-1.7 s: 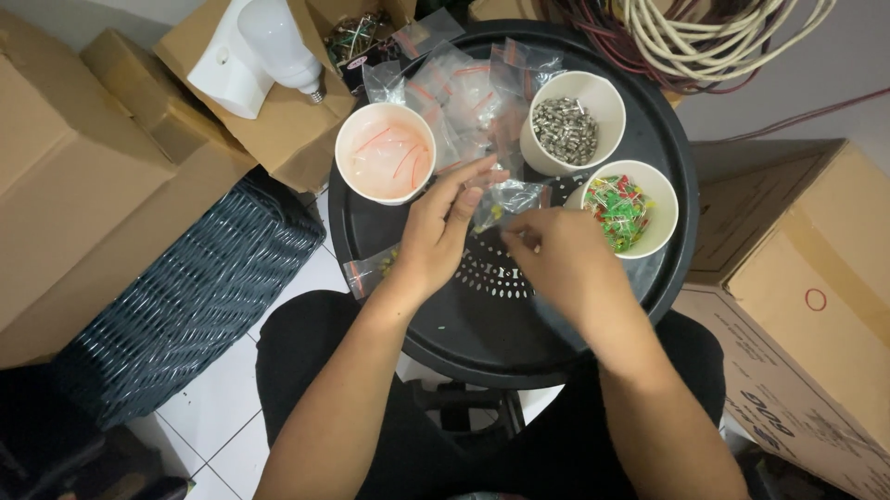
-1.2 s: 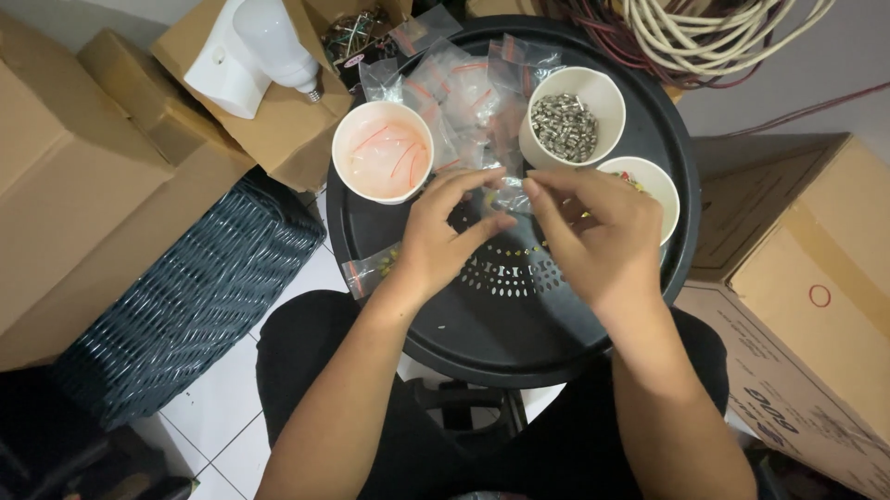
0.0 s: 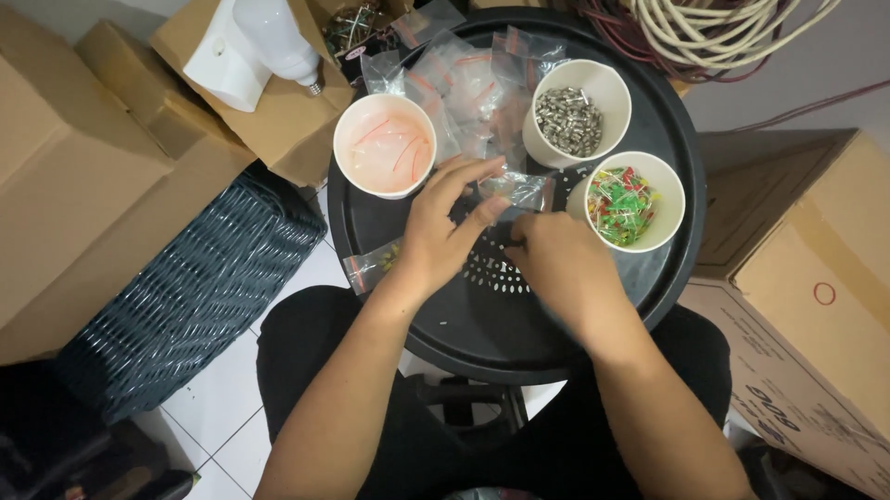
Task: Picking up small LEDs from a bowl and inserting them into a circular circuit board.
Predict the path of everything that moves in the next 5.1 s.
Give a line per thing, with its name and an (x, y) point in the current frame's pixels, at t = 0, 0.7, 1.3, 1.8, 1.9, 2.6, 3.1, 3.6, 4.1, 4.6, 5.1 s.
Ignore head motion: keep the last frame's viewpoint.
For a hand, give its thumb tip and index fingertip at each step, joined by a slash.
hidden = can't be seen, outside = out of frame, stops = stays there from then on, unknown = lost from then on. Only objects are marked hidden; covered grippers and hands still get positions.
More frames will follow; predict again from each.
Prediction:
left hand: (509, 197)/(504, 159) (516, 205)/(508, 164) (519, 215)/(514, 173) (520, 214)/(514, 173) (519, 211)/(514, 170) (509, 197)/(508, 157) (510, 199)/(509, 159) (514, 206)/(512, 162) (515, 208)/(509, 165) (507, 198)/(508, 159) (486, 184)/(486, 140)
right hand: (518, 252)/(513, 246) (566, 170)/(566, 162) (534, 185)/(536, 178) (535, 188)/(530, 179) (534, 187)/(530, 179) (526, 250)/(521, 249) (526, 243)/(523, 247) (543, 174)/(546, 160) (522, 182)/(520, 175) (543, 213)/(538, 210) (541, 246)/(537, 253)

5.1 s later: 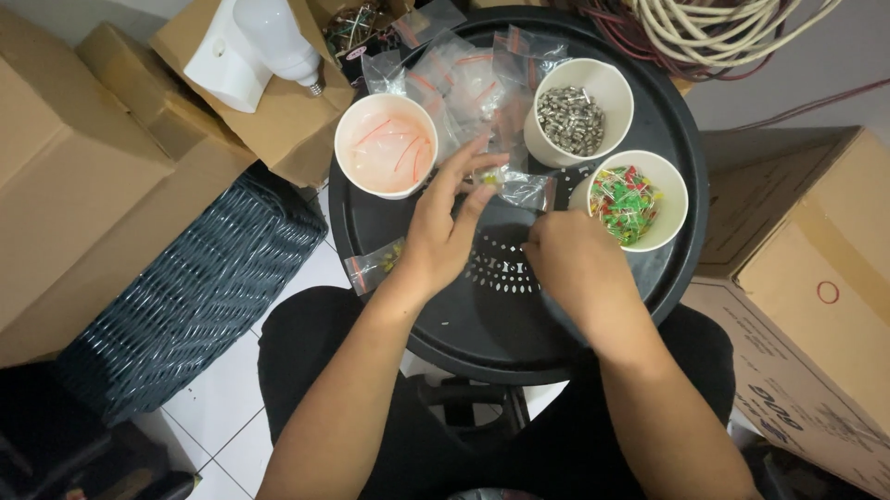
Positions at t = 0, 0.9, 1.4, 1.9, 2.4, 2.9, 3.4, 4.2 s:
left hand: (489, 183)/(488, 138) (503, 194)/(507, 147) (503, 195)/(507, 151) (501, 193)/(502, 148) (501, 193)/(502, 151) (506, 198)/(505, 154) (511, 204)/(506, 154) (512, 203)/(508, 156)
right hand: (543, 245)/(539, 252) (531, 176)/(533, 168) (519, 188)/(511, 177) (549, 227)/(547, 225) (557, 248)/(559, 244) (549, 173)/(553, 173) (527, 185)/(524, 181) (561, 240)/(563, 240)

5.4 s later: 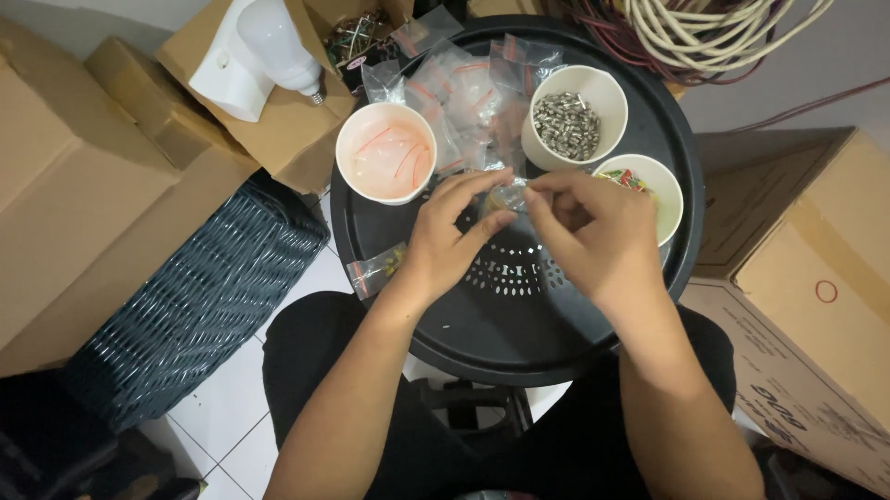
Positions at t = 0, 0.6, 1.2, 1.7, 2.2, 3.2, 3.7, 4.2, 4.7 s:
small zip bag of yellow LEDs: (502, 199) (501, 203) (506, 219) (494, 213) (440, 236) (399, 292) (369, 274) stops
empty clear zip bag: (519, 194) (519, 194) (519, 194) (519, 194) (519, 194) (519, 194) (496, 188) (495, 172) (508, 176)
left hand: (514, 210)/(510, 168) (513, 206)/(511, 178) (503, 206)/(503, 200) (503, 219)/(491, 192) (417, 220)/(431, 226) (393, 207)/(393, 224) (503, 222)/(487, 232) (507, 212)/(504, 212) (495, 199)/(494, 202)
right hand: (538, 194)/(531, 191) (526, 207)/(514, 194) (517, 210)/(510, 203) (508, 211)/(506, 197) (446, 244)/(441, 233) (392, 296)/(390, 277) (518, 223)/(531, 185) (507, 216)/(514, 176) (545, 207)/(546, 202)

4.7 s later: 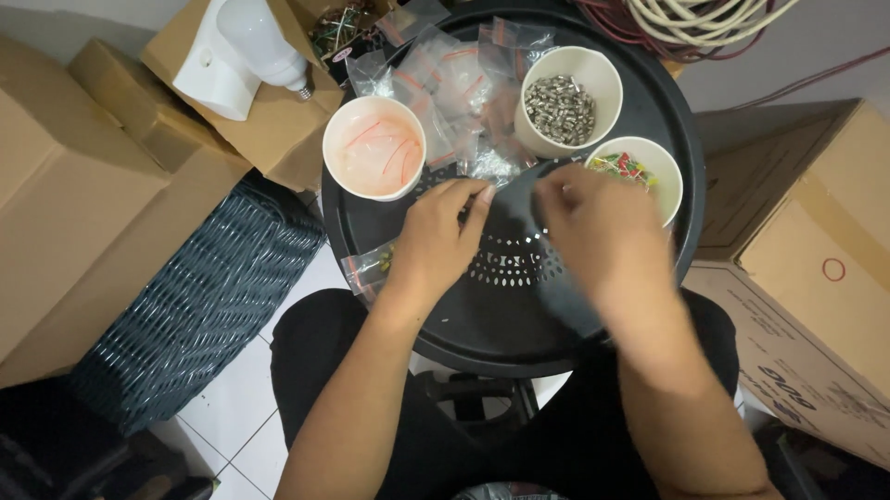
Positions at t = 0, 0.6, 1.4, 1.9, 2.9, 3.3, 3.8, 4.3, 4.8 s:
yellow LED: hidden hidden hidden hidden hidden hidden hidden (604, 161) (476, 207)
left hand: (490, 185)/(489, 189) (489, 195)/(493, 189) (495, 206)/(492, 188) (490, 201)/(494, 188) (494, 205)/(495, 189) (494, 205)/(496, 190) (495, 207)/(494, 190) (476, 186)/(479, 209) (463, 178)/(477, 181)
right hand: (541, 191)/(542, 186) (631, 170)/(641, 186) (616, 167)/(612, 167) (622, 181)/(621, 181) (609, 176)/(602, 166) (601, 192)/(600, 190) (607, 179)/(596, 180) (614, 165)/(612, 154) (490, 218)/(478, 204)

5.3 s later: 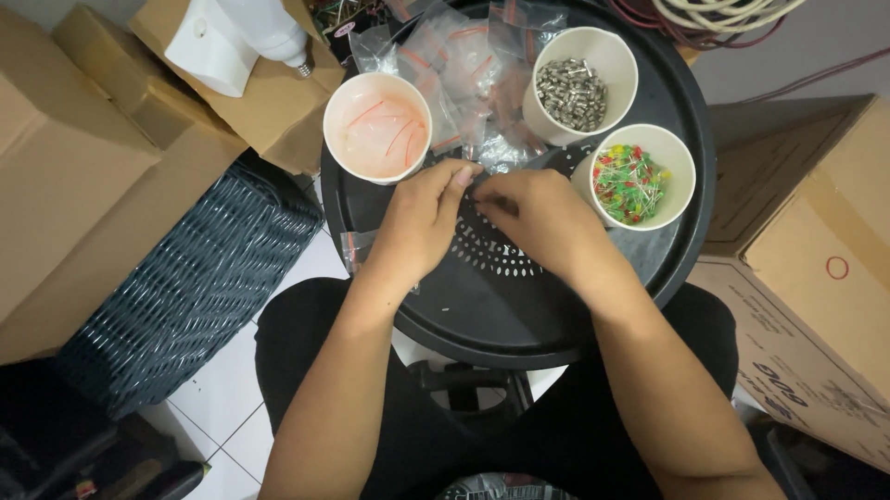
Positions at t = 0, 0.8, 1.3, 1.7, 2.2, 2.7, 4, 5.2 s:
yellow LED: hidden hidden hidden hidden hidden (615, 166) (481, 202) (486, 208)
left hand: (465, 163)/(479, 164) (499, 216)/(486, 173) (494, 267)/(490, 160) (493, 286)/(484, 158) (493, 285)/(488, 160) (494, 284)/(489, 160) (486, 289)/(480, 166) (485, 286)/(479, 165)
right hand: (491, 207)/(474, 197) (559, 160)/(554, 143) (612, 176)/(618, 200) (613, 181)/(605, 179) (613, 171)/(606, 172) (622, 173)/(616, 160) (490, 208)/(481, 196) (498, 213)/(483, 209)

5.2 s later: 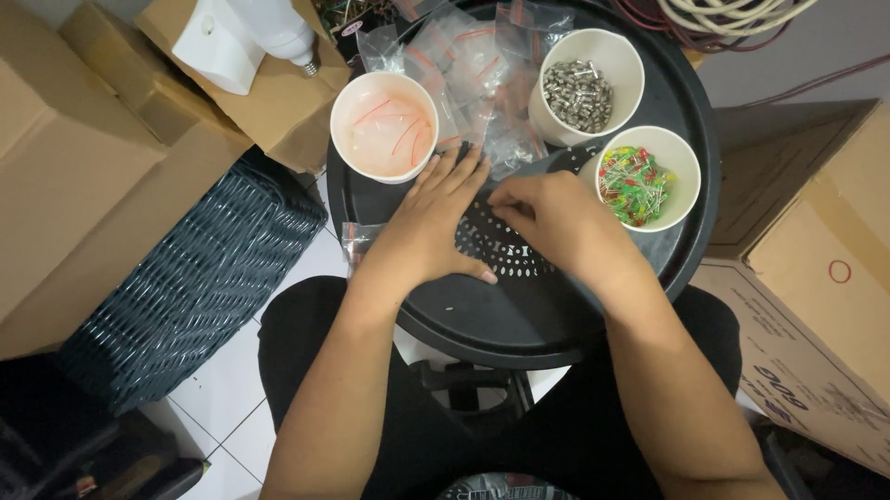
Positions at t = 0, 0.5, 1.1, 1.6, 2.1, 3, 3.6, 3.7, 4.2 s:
yellow LED: hidden hidden hidden hidden hidden (632, 127) (559, 166) (551, 174) (504, 216)
right hand: (504, 213)/(488, 209) (498, 216)/(483, 208) (637, 143)/(623, 140) (616, 163)/(618, 153) (622, 166)/(625, 158) (631, 138)/(629, 88) (572, 174)/(557, 163) (565, 177)/(548, 175) (511, 219)/(503, 214)

